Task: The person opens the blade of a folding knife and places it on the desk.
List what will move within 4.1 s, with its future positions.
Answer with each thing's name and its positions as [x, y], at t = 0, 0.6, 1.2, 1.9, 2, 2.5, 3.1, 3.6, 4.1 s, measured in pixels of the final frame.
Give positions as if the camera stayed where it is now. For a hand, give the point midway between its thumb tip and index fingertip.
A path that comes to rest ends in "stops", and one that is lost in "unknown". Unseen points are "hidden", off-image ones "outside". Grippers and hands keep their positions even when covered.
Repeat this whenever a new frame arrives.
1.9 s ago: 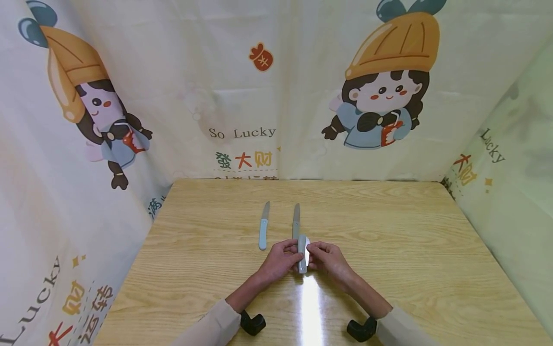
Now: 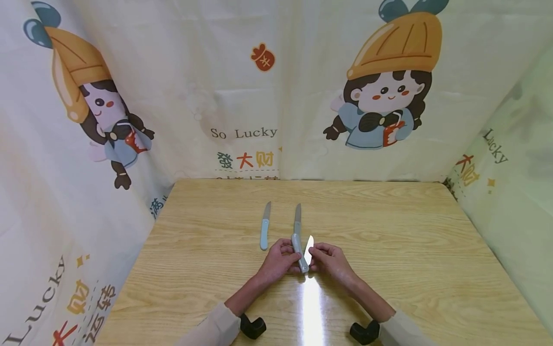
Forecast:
gray-green folding knife: [304, 259] [312, 265] [311, 269] [311, 269] [311, 269] [311, 269] [310, 269] [309, 267] [306, 263]
left hand: [299, 252] [303, 264] [304, 267] [302, 267] [301, 267] [300, 269] [296, 272] stops
right hand: [309, 253] [312, 255] [309, 258] [312, 257] [312, 257] [315, 257] [316, 256] [317, 256] [322, 257]

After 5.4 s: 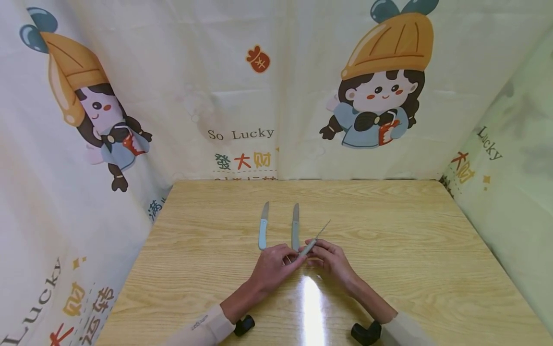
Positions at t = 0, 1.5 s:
gray-green folding knife: [313, 243] [322, 234]
right hand: [308, 247] [323, 231]

